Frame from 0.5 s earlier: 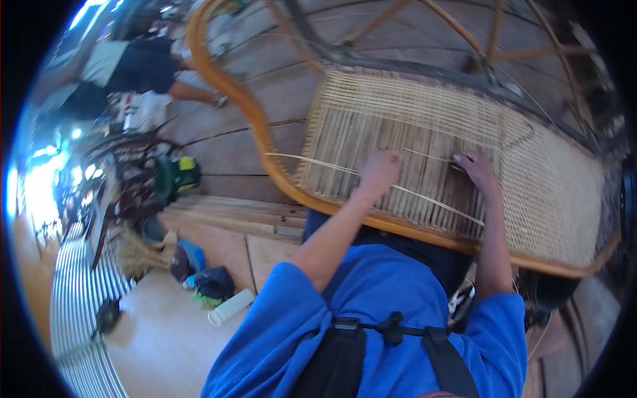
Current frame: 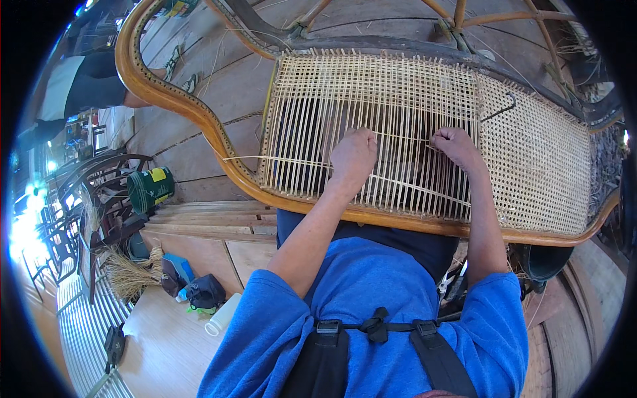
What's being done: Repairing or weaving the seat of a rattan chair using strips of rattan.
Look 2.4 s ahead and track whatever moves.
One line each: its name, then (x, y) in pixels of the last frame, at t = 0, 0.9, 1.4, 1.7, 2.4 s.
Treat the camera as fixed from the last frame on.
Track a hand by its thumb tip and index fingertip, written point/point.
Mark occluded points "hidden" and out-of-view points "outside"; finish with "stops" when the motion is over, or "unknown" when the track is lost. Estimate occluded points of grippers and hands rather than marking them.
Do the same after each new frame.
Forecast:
thin rattan weaving strip: (404, 138) (407, 157) (417, 150) (402, 141) (400, 155)
left hand: (371, 139)/(369, 140) (366, 154)/(366, 157) (379, 143)/(367, 145) (372, 134)/(358, 143) (356, 149)/(356, 147)
right hand: (432, 140)/(434, 146) (442, 161)/(449, 167) (447, 158)/(453, 160) (435, 147)/(435, 146) (425, 157)/(437, 162)

